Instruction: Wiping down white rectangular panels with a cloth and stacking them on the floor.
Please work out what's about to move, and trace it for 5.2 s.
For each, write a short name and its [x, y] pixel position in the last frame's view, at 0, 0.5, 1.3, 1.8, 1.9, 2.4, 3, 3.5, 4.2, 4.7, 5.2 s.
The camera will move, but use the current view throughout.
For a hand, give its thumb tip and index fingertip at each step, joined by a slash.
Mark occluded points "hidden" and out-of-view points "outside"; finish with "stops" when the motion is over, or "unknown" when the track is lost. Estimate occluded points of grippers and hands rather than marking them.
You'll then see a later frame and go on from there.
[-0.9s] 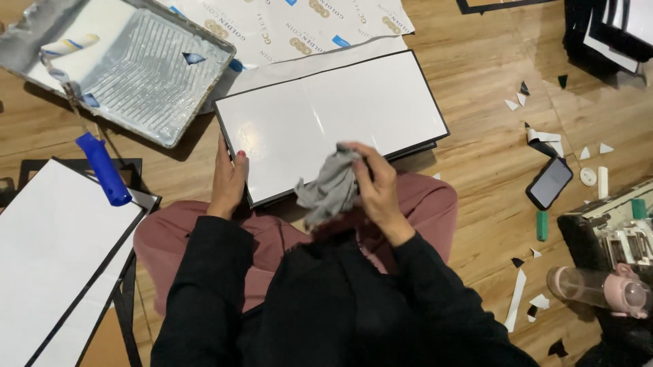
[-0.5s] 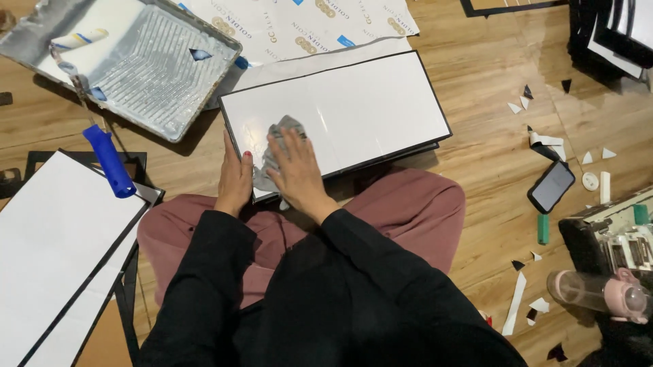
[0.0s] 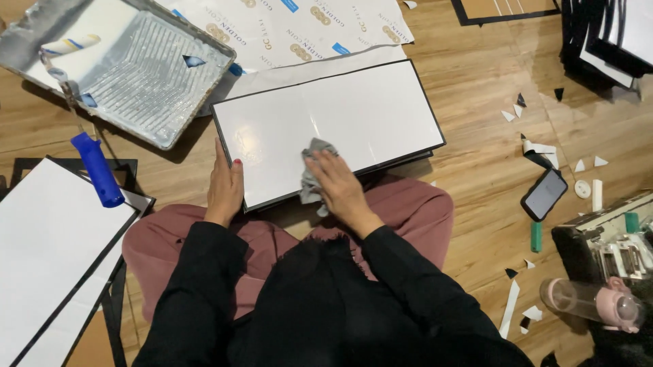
gray wiping cloth: [316, 173] [408, 153] [439, 168] [426, 179] [426, 179] [426, 179] [426, 179] [426, 179] [426, 179] [426, 179] hidden
white panel with black border: [329, 133] [328, 143] [327, 139] [327, 139] [327, 139] [327, 139] [327, 139] [327, 143] [321, 149] [329, 159] [328, 175]
left hand: [236, 159]/[217, 136] [235, 162]/[217, 139] [222, 155]/[216, 145] [203, 154]/[208, 159] [202, 155]/[208, 162] [208, 152]/[214, 171] [224, 162]/[222, 159] [239, 165]/[212, 140] [231, 162]/[210, 148] [228, 150]/[216, 153] [224, 166]/[218, 175]
right hand: [310, 187]/[306, 159] [429, 145]/[438, 128] [465, 157]/[467, 155] [454, 152]/[450, 153] [455, 150]/[448, 152] [467, 140]/[457, 147] [462, 108]/[460, 109] [430, 140]/[435, 139] [421, 134]/[429, 148] [434, 150]/[436, 163] [436, 160]/[436, 170]

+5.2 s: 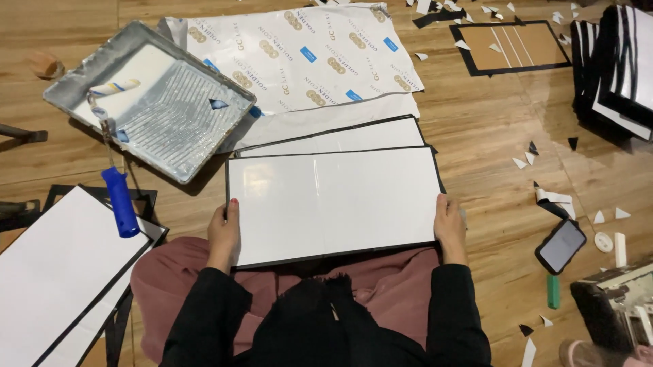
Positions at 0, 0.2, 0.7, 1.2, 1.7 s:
left hand: [235, 196]/[231, 205] [233, 194]/[232, 204] [226, 192]/[230, 200] [227, 192]/[230, 200] [236, 182]/[232, 192]

